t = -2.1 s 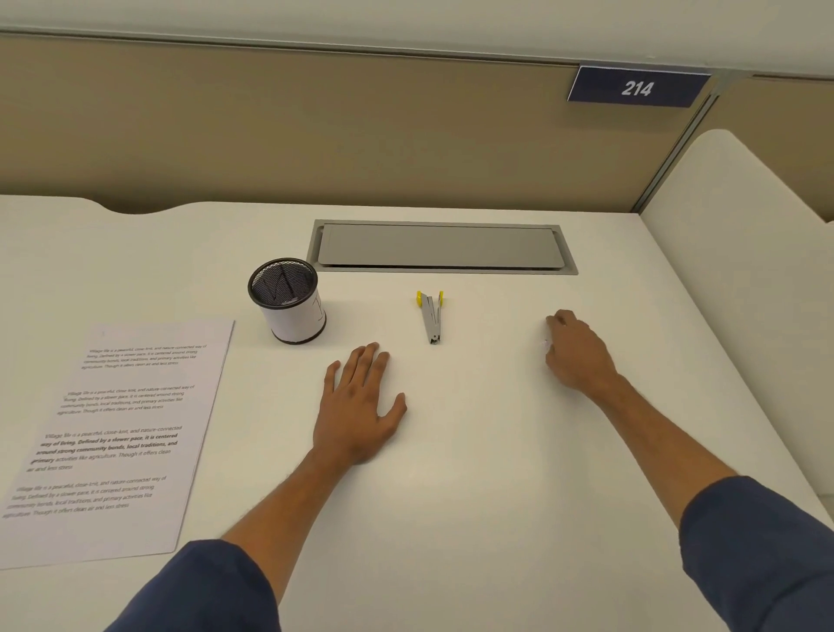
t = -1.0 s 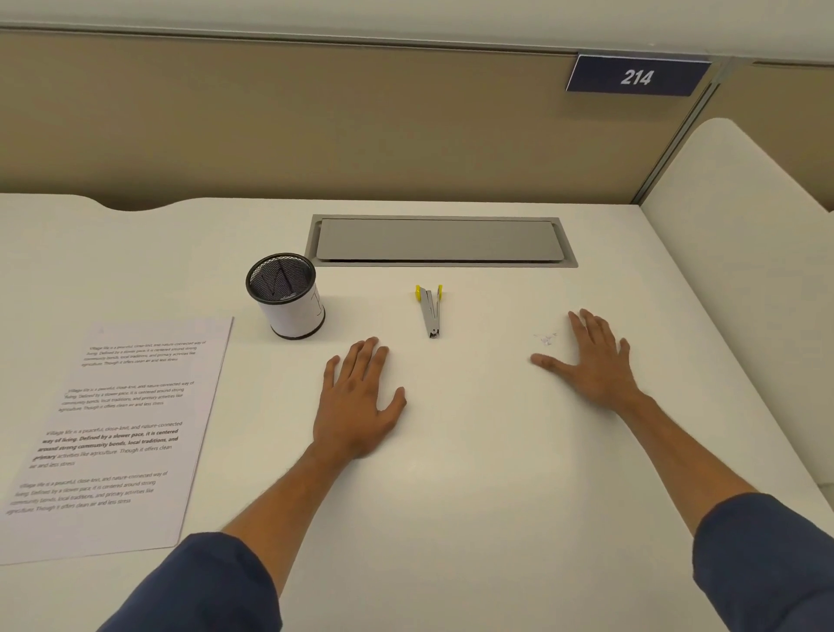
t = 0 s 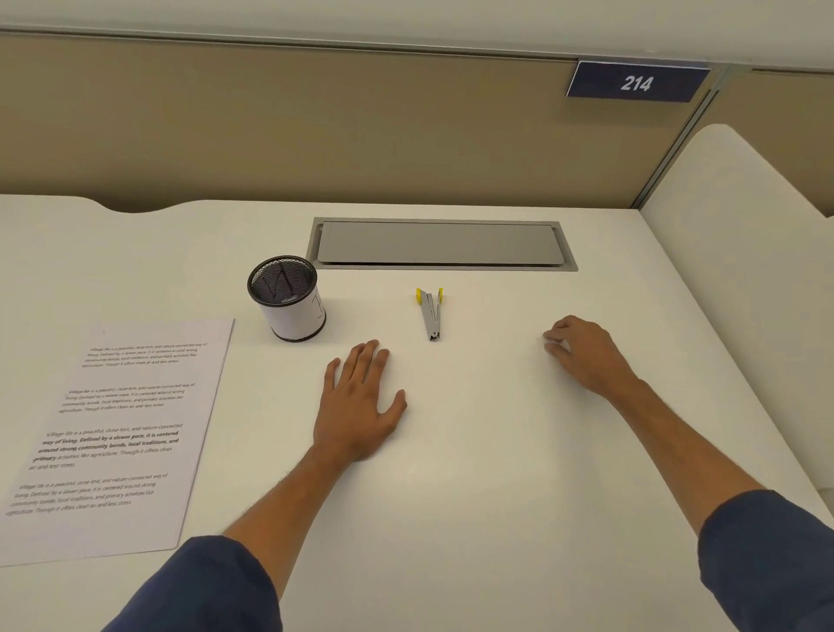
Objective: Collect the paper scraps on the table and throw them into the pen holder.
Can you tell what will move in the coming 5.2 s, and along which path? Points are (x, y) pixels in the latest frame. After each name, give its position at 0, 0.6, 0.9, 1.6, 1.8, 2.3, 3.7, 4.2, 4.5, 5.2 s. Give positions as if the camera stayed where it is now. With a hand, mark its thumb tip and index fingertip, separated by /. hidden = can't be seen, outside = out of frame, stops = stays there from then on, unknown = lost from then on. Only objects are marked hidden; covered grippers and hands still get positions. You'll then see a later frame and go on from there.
small white paper scraps: (546, 339) hidden hidden (459, 283) (389, 257) (296, 267) (290, 300) stops
right hand: (553, 344)/(548, 340) (565, 341)/(549, 325) (565, 355)/(549, 329) (462, 282)/(481, 273) (389, 259)/(408, 245) (301, 260)/(296, 243) (358, 315)/(349, 307) (340, 317)/(336, 315) (349, 327)/(341, 322) (310, 266)/(284, 256)

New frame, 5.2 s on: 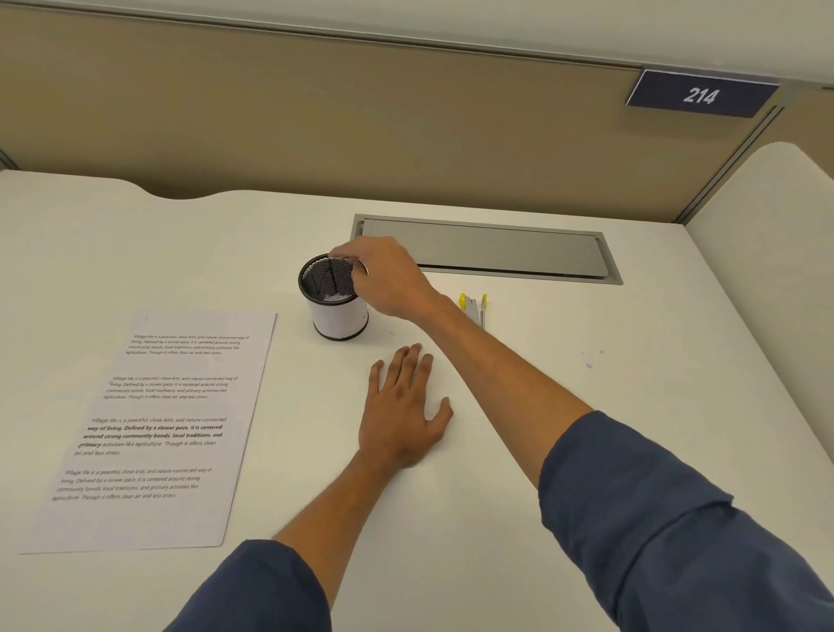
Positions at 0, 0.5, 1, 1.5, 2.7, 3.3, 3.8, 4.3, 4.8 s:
right hand: (364, 266)/(338, 254) (404, 329)/(398, 325) (386, 325)/(379, 328) (383, 323)/(379, 325) (361, 270)/(342, 264) (557, 358)/(563, 341) (605, 355)/(624, 323) (590, 395)/(593, 346) (601, 374)/(608, 352)

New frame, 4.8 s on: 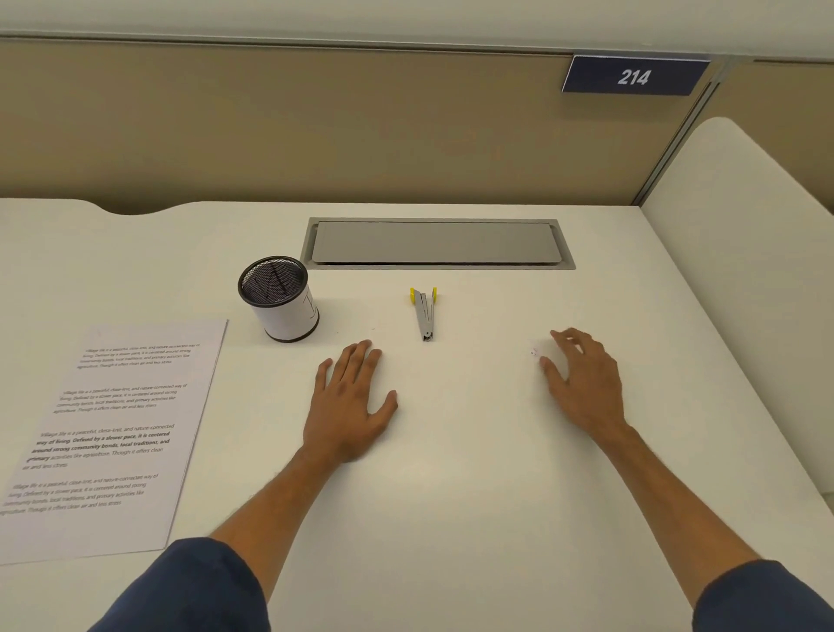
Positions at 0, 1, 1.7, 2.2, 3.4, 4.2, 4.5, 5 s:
small white paper scraps: (537, 351) (528, 343) (516, 336) (505, 330) hidden hidden hidden hidden
right hand: (545, 358)/(555, 336) (538, 342)/(538, 353) (548, 355)/(527, 317) (508, 326)/(532, 312) (285, 275)/(268, 272) (535, 341)/(523, 329) (559, 369)/(546, 346) (566, 377)/(554, 357)

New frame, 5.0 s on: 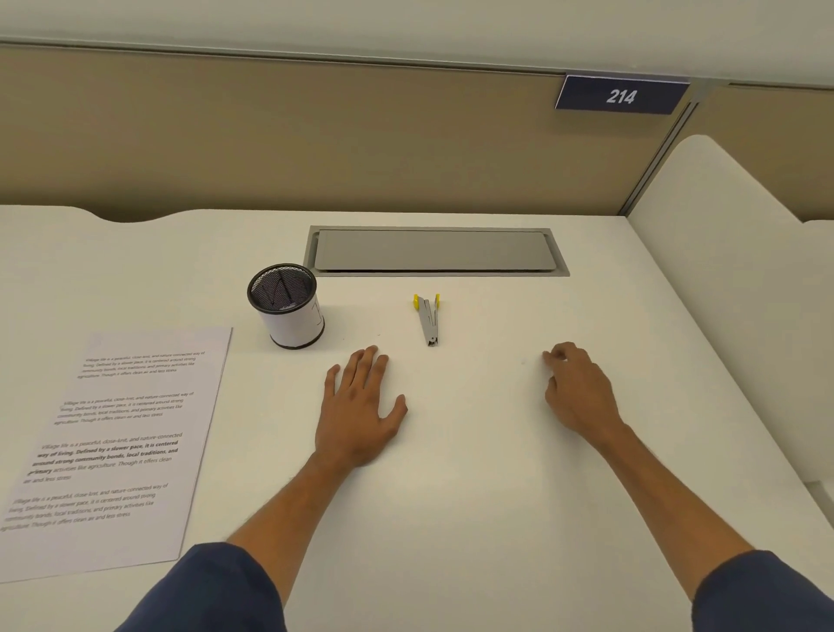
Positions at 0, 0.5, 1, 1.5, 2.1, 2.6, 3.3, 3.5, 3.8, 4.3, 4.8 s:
tiny white paper scraps: (528, 361) (540, 364) (527, 361) (519, 353) (517, 355) (477, 325) (412, 276) (314, 260) hidden hidden hidden
right hand: (567, 379)/(555, 360) (553, 370)/(548, 365) (537, 364)/(536, 377) (529, 363)/(520, 361) (530, 354)/(528, 368) (547, 371)/(535, 372) (416, 276)/(411, 279) (327, 265)/(322, 269) (290, 276)/(291, 285) (280, 283)/(273, 281) (297, 298)/(283, 281)

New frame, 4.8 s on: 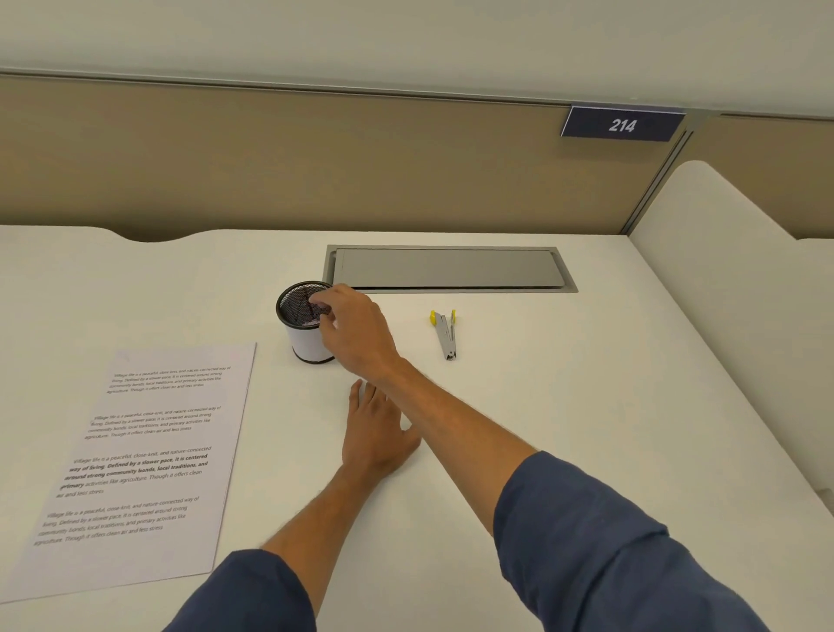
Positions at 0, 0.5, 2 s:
right hand: (327, 314)/(313, 298) (415, 346)/(407, 351) (384, 307)/(378, 310)

